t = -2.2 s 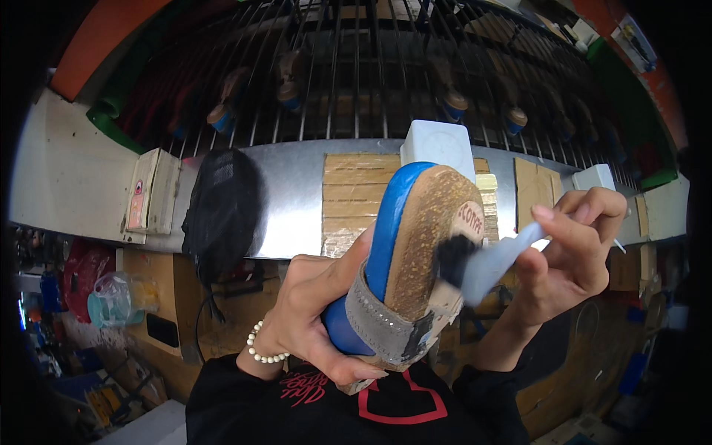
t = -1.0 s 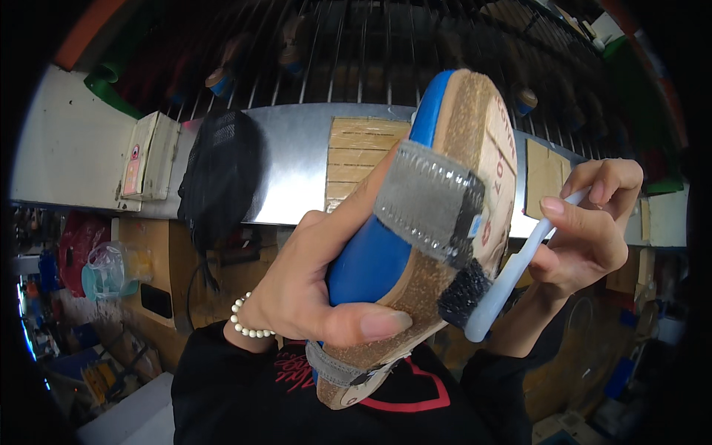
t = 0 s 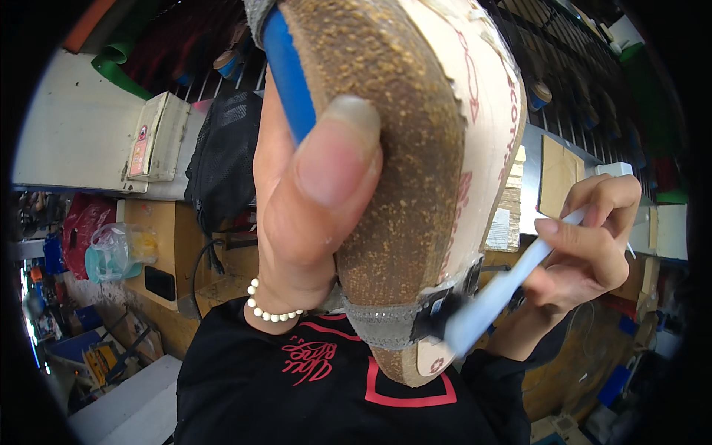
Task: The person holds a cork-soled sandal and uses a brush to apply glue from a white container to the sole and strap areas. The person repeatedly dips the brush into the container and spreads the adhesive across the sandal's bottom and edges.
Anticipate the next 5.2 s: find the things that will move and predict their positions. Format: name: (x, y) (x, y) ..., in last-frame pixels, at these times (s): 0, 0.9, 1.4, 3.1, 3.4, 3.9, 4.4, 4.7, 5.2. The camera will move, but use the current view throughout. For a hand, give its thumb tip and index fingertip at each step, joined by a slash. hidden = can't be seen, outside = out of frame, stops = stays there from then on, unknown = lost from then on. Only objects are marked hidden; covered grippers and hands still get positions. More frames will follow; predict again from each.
cork-soled sandal with grey straps on blue last: (395, 178) (363, 176) (244, 151) (313, 174) (339, 180) (209, 52) (190, 144) (346, 134) (426, 181)
pale blue glue brush with black bristles: (510, 280) (491, 287) (486, 199) (437, 268) (449, 271) (481, 189) (482, 206) (496, 235) (549, 182)
left hand: (170, 163)/(227, 104) (248, 166)/(315, 64) (180, 94)/(268, 86) (198, 120)/(282, 85) (232, 127)/(320, 93) (101, 148)/(123, 57) (140, 154)/(172, 65) (207, 188)/(273, 56) (363, 285)/(321, 74)
right hand: (489, 300)/(539, 217) (482, 273)/(519, 230) (498, 209)/(509, 206) (427, 275)/(458, 219) (436, 281)/(459, 224) (484, 202)/(502, 192) (496, 211)/(503, 209) (477, 248)/(516, 204) (533, 206)/(584, 161)

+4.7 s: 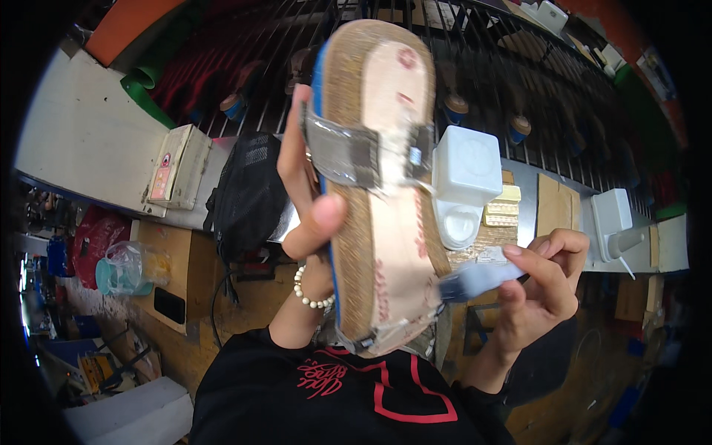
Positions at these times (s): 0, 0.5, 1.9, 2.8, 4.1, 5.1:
cork-soled sandal with grey straps on blue last: (376, 189) (436, 229) (395, 213) (230, 209) (363, 196) (358, 232)
pale blue glue brush with black bristles: (495, 270) (536, 225) (469, 297) (482, 232) (457, 288) (459, 307)
left hand: (259, 226)/(314, 115) (393, 308)/(356, 137) (428, 204)/(347, 139) (312, 219)/(220, 122) (390, 174)/(296, 114) (404, 205)/(346, 140)
right hand: (480, 282)/(512, 244) (522, 245)/(566, 204) (457, 314)/(502, 263) (494, 240)/(506, 231) (440, 309)/(480, 262) (441, 309)/(470, 267)

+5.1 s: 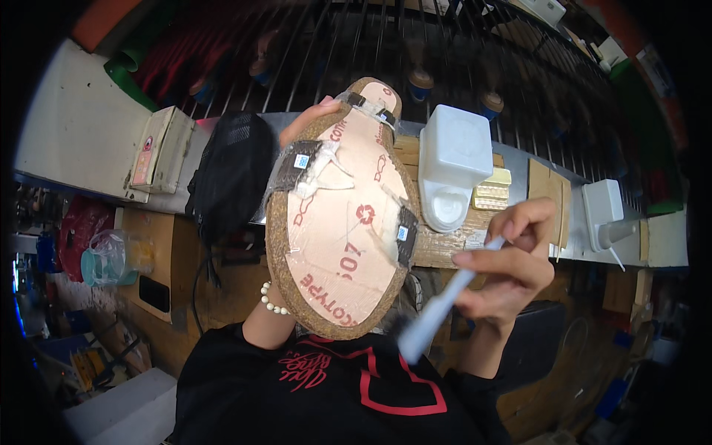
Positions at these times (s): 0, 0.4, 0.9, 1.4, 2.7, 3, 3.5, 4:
cork-soled sandal with grey straps on blue last: (343, 211) (347, 197) (292, 132) (320, 66) (322, 57) stops
pale blue glue brush with black bristles: (451, 291) (414, 280) (554, 187) (578, 239) (472, 217) (473, 223) (476, 254) (472, 216)
cork-soled sandal with grey straps on blue last: (419, 76) (419, 76) (419, 76) (419, 76) (210, 118) (247, 171) (376, 188) (411, 212)
left hand: (391, 181)/(330, 111) (407, 191)/(333, 111) (263, 130)/(299, 110) (306, 66)/(316, 65) (180, 127)/(241, 64) (120, 220)/(242, 69) (304, 226)/(374, 159) (374, 343)/(409, 195)
right hand: (431, 293)/(462, 249) (429, 242)/(459, 195) (544, 200)/(543, 196) (574, 246)/(562, 248) (478, 228)/(487, 217) (484, 233)/(494, 226) (481, 261)/(507, 227) (464, 247)/(520, 196)

